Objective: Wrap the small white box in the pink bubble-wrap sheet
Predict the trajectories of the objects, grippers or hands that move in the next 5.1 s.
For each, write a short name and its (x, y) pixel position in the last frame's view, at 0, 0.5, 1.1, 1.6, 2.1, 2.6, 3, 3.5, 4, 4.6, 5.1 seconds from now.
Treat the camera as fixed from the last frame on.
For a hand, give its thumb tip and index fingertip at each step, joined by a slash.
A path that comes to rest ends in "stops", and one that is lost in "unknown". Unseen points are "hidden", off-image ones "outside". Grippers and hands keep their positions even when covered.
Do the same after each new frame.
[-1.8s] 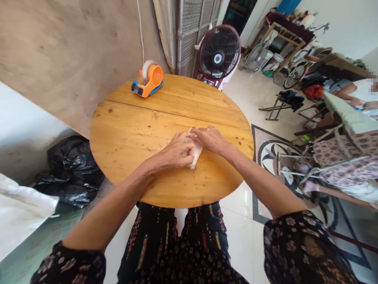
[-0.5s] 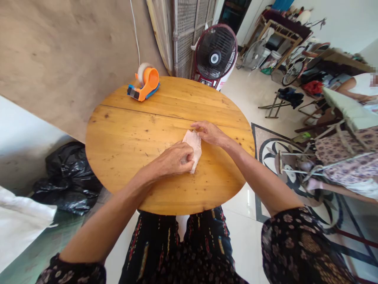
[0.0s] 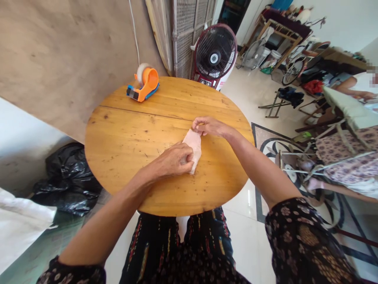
small white box in pink bubble wrap: (192, 149) (192, 149) (192, 149) (192, 148) (193, 147) (190, 149) (192, 148) (190, 146) (190, 152) (184, 160) (184, 163)
left hand: (189, 162)/(187, 164) (189, 162)/(187, 164) (189, 162)/(187, 164) (188, 162)/(187, 164) (190, 162)/(187, 164) (188, 162)/(187, 163) (189, 161)/(190, 159) (189, 160)/(192, 159) (189, 160)/(189, 155) (186, 158)/(181, 153) (183, 166)/(178, 149)
right hand: (198, 130)/(194, 130) (196, 132)/(194, 129) (195, 133)/(192, 123) (194, 135)/(193, 130) (194, 130)/(194, 124) (193, 131)/(188, 127) (194, 132)/(192, 127) (193, 129)/(191, 125) (195, 143)/(187, 137) (191, 160)/(181, 152) (192, 163)/(182, 155)

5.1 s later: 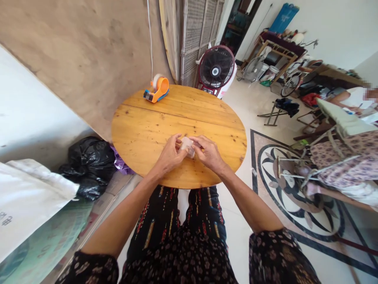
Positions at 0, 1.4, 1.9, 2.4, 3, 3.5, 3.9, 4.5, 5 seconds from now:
left hand: (187, 150)/(183, 138) (186, 155)/(192, 140) (189, 157)/(191, 153) (184, 139)/(179, 135) (186, 144)/(181, 131) (189, 142)/(183, 130) (188, 142)/(186, 131) stops
right hand: (194, 146)/(187, 139) (189, 154)/(185, 152) (196, 146)/(188, 142) (190, 138)/(186, 139) (188, 136)/(186, 133) (190, 136)/(188, 133) (192, 137)/(188, 132) (197, 130)/(193, 127) (196, 135)/(193, 129)

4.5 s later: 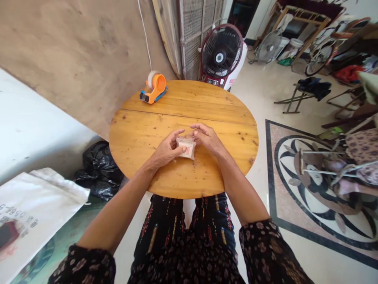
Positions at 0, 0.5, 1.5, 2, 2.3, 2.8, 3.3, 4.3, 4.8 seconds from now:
left hand: (188, 148)/(185, 131) (187, 146)/(184, 131) (187, 147)/(185, 132) (187, 147)/(185, 132) (187, 147)/(185, 131) (187, 146)/(185, 131) (187, 145)/(185, 132) (185, 144)/(188, 136) (186, 144)/(188, 139)
right hand: (194, 133)/(191, 128) (194, 137)/(191, 131) (189, 138)/(189, 136) (188, 136)/(189, 137) (187, 137)/(186, 138) (187, 137)/(185, 141) (187, 141)/(183, 145) (191, 155)/(184, 145) (188, 156)/(192, 135)

